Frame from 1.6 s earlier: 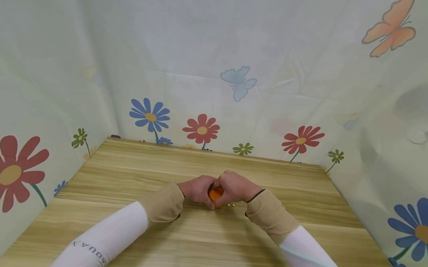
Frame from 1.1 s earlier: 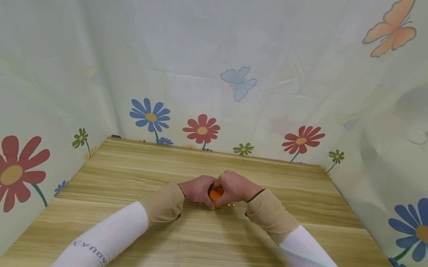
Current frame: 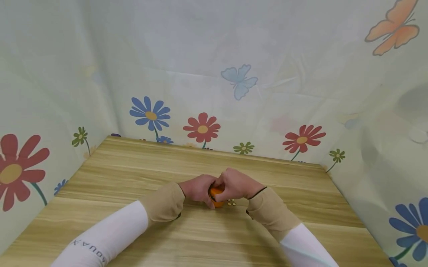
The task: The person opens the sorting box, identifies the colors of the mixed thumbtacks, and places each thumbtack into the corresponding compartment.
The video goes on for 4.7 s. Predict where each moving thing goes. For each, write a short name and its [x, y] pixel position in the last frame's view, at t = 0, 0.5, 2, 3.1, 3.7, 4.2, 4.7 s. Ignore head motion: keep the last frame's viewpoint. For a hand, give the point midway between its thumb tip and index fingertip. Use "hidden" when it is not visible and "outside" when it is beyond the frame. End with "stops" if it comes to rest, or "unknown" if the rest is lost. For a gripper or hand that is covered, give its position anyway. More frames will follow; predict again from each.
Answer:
orange round tin lid: [217, 192] [217, 192] [226, 185] [236, 185] stops
right hand: [220, 193] [218, 193] [229, 186] [239, 185] stops

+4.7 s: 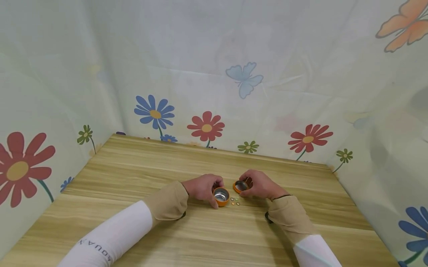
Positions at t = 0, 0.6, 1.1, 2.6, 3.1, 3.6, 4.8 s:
blue thumbtack: [233, 199] [233, 199] [233, 199] hidden hidden [231, 186] [235, 176]
right hand: [243, 185] [242, 183] [236, 191] [236, 193] [235, 189] [235, 186] [240, 178]

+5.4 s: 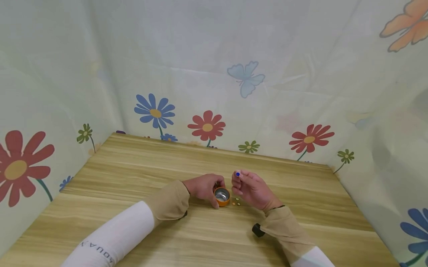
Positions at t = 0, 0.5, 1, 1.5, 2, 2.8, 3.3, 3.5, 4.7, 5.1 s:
blue thumbtack: [238, 174] [238, 177] [240, 178] [238, 179] [235, 179] [230, 179] [223, 183] [222, 183] hidden hidden

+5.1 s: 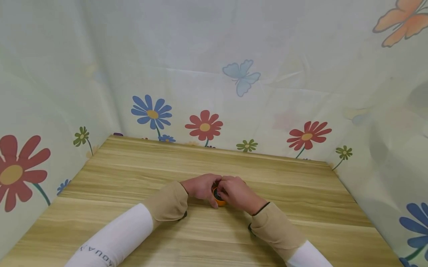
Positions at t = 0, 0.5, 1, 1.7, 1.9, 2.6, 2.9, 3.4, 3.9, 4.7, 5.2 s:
green thumbtack: [236, 199] [236, 199] [236, 199] [236, 199] [236, 199] [236, 199] [236, 199] [236, 199] [234, 191] [230, 179] [230, 178]

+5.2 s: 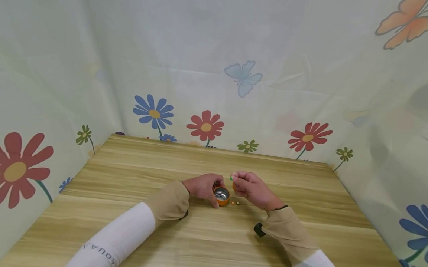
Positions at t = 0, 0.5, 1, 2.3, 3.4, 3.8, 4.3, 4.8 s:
green thumbtack: [231, 178] [238, 177] [242, 176] [239, 180] [237, 179] [227, 179] [221, 186] hidden
right hand: [236, 179] [242, 180] [244, 178] [240, 181] [241, 182] [233, 182] [224, 188] [225, 189]

